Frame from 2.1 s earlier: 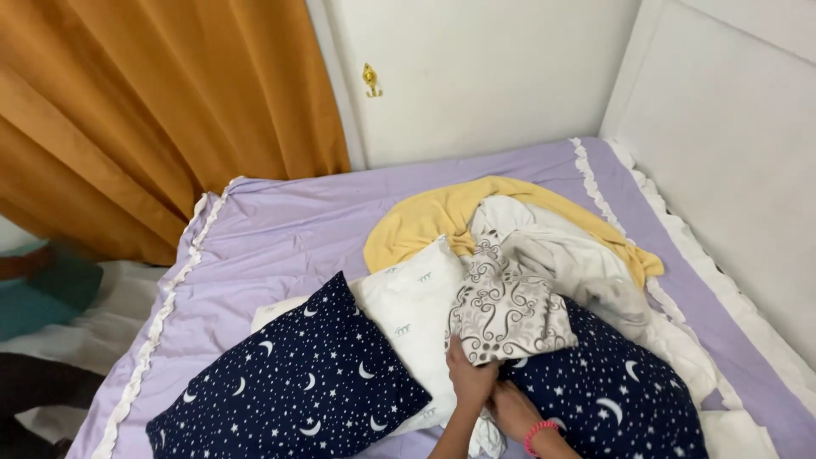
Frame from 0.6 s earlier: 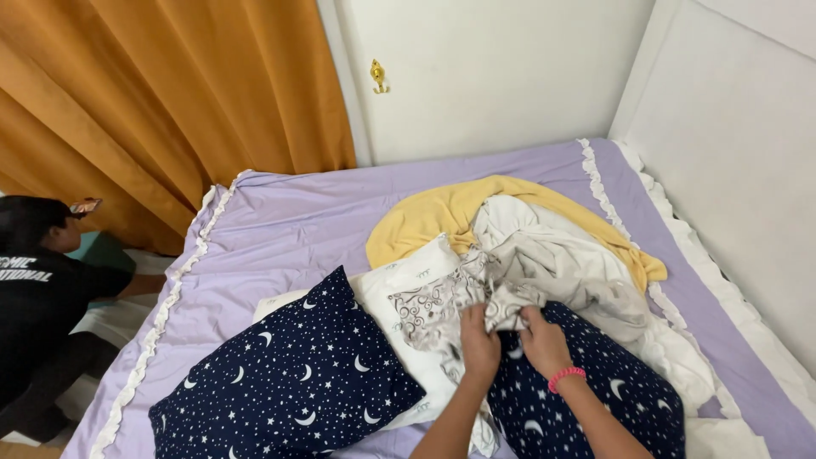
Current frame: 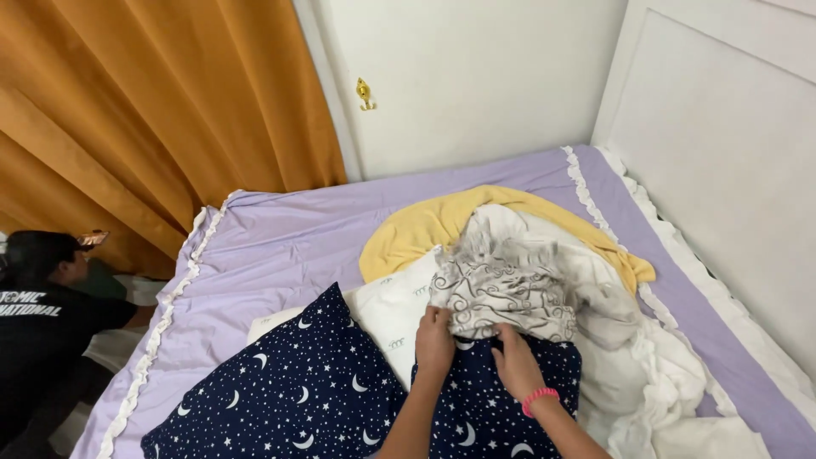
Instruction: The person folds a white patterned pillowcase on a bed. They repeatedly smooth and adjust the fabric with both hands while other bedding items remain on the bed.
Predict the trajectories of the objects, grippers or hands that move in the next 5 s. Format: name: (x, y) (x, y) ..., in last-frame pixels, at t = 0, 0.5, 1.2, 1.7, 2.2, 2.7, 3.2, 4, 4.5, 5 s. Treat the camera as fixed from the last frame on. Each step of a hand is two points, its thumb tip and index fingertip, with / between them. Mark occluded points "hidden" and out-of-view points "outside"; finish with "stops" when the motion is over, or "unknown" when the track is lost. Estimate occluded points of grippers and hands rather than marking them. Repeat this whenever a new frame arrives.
white pillowcase with brown swirl pattern: (501, 293) (498, 286) (495, 286) (497, 289) (512, 308) (510, 307) (509, 312) (500, 343) (497, 334) (486, 339)
navy moon-and-star pillow: (497, 402) (497, 389) (482, 378) (491, 386) (495, 399) (511, 408) (507, 422) (490, 450) (492, 444) (490, 443)
left hand: (444, 331)/(450, 311) (497, 340)/(489, 302) (456, 325)/(445, 310) (457, 334)/(449, 321) (441, 347)/(440, 330) (464, 374)/(470, 352) (493, 386)/(467, 341) (433, 371)/(423, 370) (450, 375)/(441, 365) (411, 390)/(405, 390)
right hand: (492, 348)/(497, 328) (509, 332)/(509, 313) (491, 348)/(503, 315) (480, 350)/(473, 324) (521, 373)/(519, 351) (488, 344)/(491, 308) (491, 361)/(491, 342) (536, 436)/(530, 419) (548, 408)/(535, 380) (558, 397)/(565, 368)

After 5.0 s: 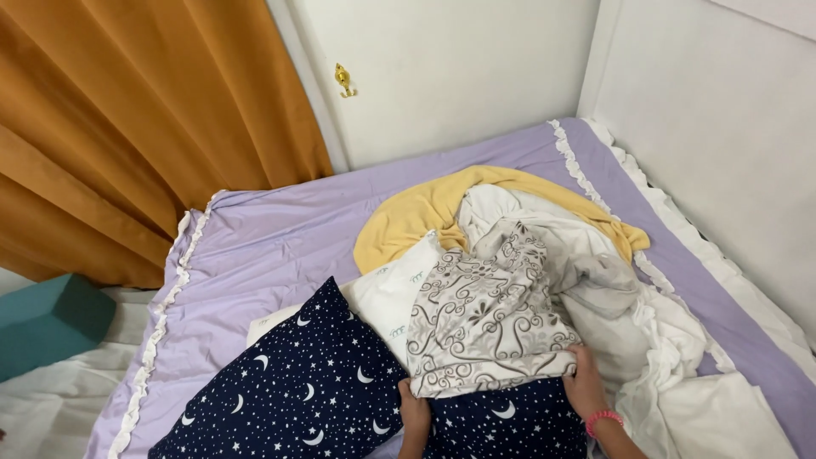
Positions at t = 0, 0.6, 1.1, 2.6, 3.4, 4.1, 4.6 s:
white pillowcase with brown swirl pattern: (491, 321) (525, 304) (526, 305) (518, 309) (539, 316) (554, 315) (559, 316)
navy moon-and-star pillow: (504, 423) (539, 406) (563, 416) (572, 413) (552, 425) (551, 427) (563, 419)
left hand: (421, 379)/(414, 379) (455, 343)/(451, 342) (544, 391)/(529, 336) (537, 367)/(540, 345) (527, 385)/(529, 363) (502, 368)/(485, 360) (525, 372)/(521, 360)
right hand: (567, 372)/(572, 344) (602, 321)/(615, 309) (574, 365)/(580, 341) (599, 339)/(597, 320) (585, 396)/(567, 364) (549, 394)/(560, 337) (561, 367)/(554, 345)

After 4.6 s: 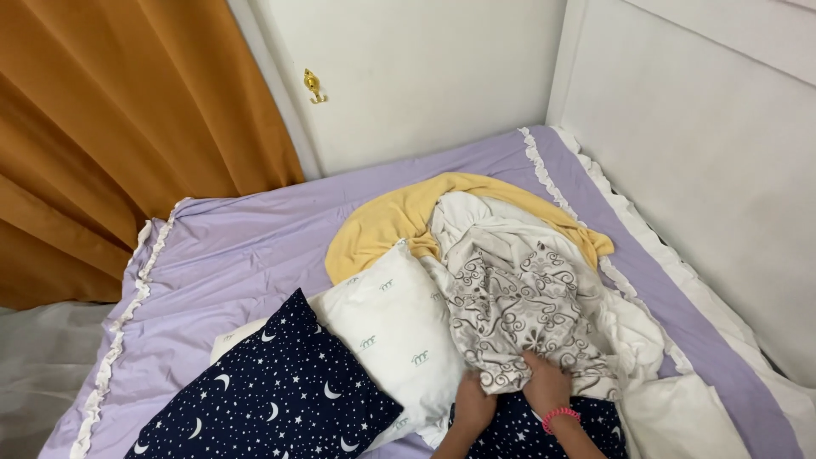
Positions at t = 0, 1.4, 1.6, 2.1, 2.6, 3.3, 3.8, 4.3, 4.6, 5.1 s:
white pillowcase with brown swirl pattern: (525, 325) (523, 315) (519, 319) (512, 323) (501, 322) (478, 348) (463, 349) (469, 348) (472, 345) (477, 307)
navy moon-and-star pillow: (529, 430) (526, 422) (523, 423) (530, 420) (532, 420) (538, 435) (483, 448) (492, 454) (495, 450) (501, 418)
left hand: (492, 383)/(488, 371) (495, 371)/(490, 359) (492, 365)/(486, 347) (497, 369)/(497, 354) (510, 406)/(493, 373) (449, 416)/(439, 405) (412, 431)/(407, 411) (483, 414)/(472, 358) (470, 410)/(475, 396) (453, 352)/(461, 339)
right hand: (527, 377)/(522, 354) (545, 363)/(556, 340) (531, 365)/(550, 330) (524, 360)/(522, 345) (535, 337)/(548, 317) (479, 442)/(474, 424) (495, 415)/(475, 368) (502, 415)/(490, 393) (510, 416)/(500, 399) (542, 361)/(524, 330)

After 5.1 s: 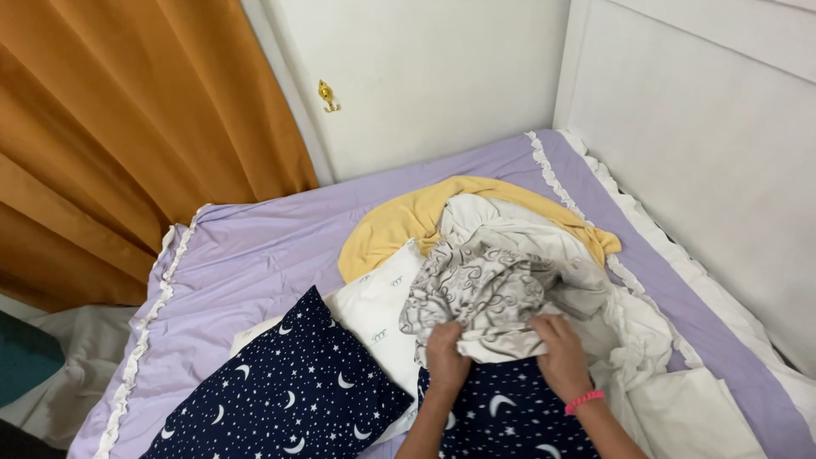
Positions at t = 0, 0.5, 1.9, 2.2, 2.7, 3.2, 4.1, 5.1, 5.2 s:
white pillowcase with brown swirl pattern: (482, 303) (475, 326) (492, 336) (496, 337) (510, 335) (544, 334) (509, 313) (503, 317) (501, 318)
navy moon-and-star pillow: (507, 409) (509, 426) (519, 434) (515, 435) (514, 433) (540, 440) (518, 420) (525, 422) (517, 426)
left hand: (459, 348)/(467, 335) (514, 387)/(488, 335) (488, 391)/(498, 369) (485, 401)/(491, 382) (463, 381)/(459, 368) (529, 384)/(526, 372) (495, 353)/(494, 337) (516, 391)/(483, 347) (498, 378)/(484, 350)
right hand: (545, 353)/(527, 324) (526, 383)/(520, 354) (523, 402)/(531, 346) (535, 384)/(518, 366) (566, 403)/(557, 369) (529, 393)/(543, 337) (541, 356)/(553, 330) (532, 335)/(538, 318) (514, 350)/(523, 327)

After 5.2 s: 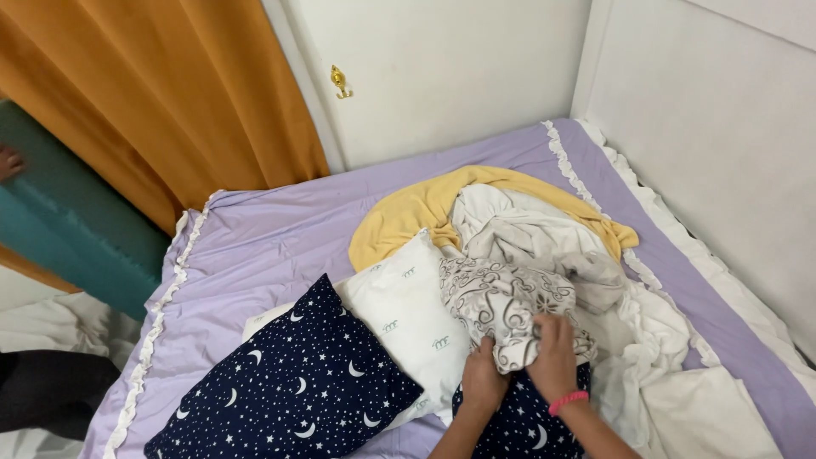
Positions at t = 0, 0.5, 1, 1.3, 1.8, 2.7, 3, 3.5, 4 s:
white pillowcase with brown swirl pattern: (513, 309) (515, 318) (495, 320) (498, 330) (533, 306) (506, 297) (508, 302) stops
navy moon-and-star pillow: (525, 416) (509, 422) (514, 420) (515, 440) (532, 413) (523, 412) (510, 410) (521, 408) (497, 397)
left hand: (508, 368)/(493, 340) (481, 355)/(472, 341) (461, 377)/(445, 362) (493, 390)/(458, 366) (496, 341)/(491, 343) (527, 385)/(530, 330) (511, 356)/(515, 346) (506, 376)/(515, 361) (438, 339)/(444, 327)
right hand: (524, 341)/(535, 318) (504, 389)/(503, 371) (577, 368)/(566, 344) (563, 402)/(548, 374) (605, 375)/(609, 331) (564, 376)/(549, 340) (555, 406)/(556, 376) (552, 373)/(535, 346) (550, 387)/(543, 356)

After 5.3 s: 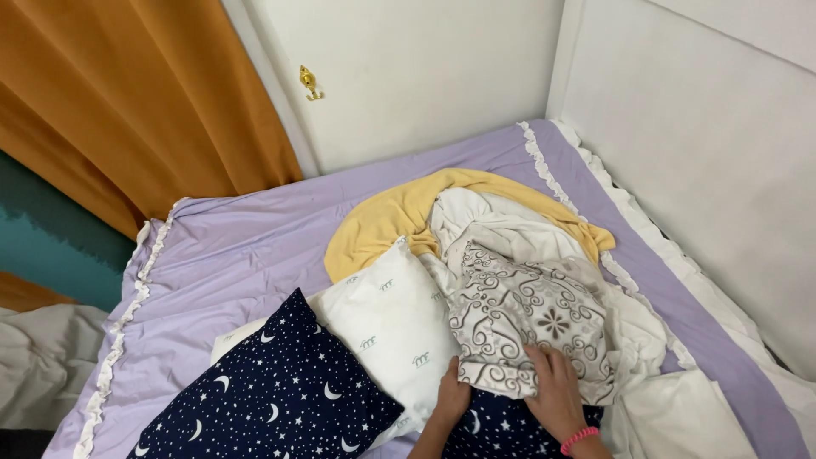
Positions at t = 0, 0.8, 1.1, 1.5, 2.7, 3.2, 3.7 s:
white pillowcase with brown swirl pattern: (529, 324) (528, 331) (518, 334) (514, 334) (484, 331) (473, 308) (466, 329)
navy moon-and-star pillow: (513, 430) (518, 435) (504, 434) (494, 440) (490, 435) (501, 412) (485, 426)
left hand: (464, 368)/(457, 354) (492, 391)/(491, 382) (451, 402)/(460, 379) (477, 401)/(472, 359) (471, 387)/(477, 363) (458, 356)/(461, 336) (454, 391)/(457, 363)
right hand: (528, 395)/(529, 347) (507, 378)/(511, 344) (512, 386)/(499, 360) (500, 401)/(489, 371) (514, 413)/(504, 384) (549, 358)/(537, 330) (534, 402)/(519, 373)

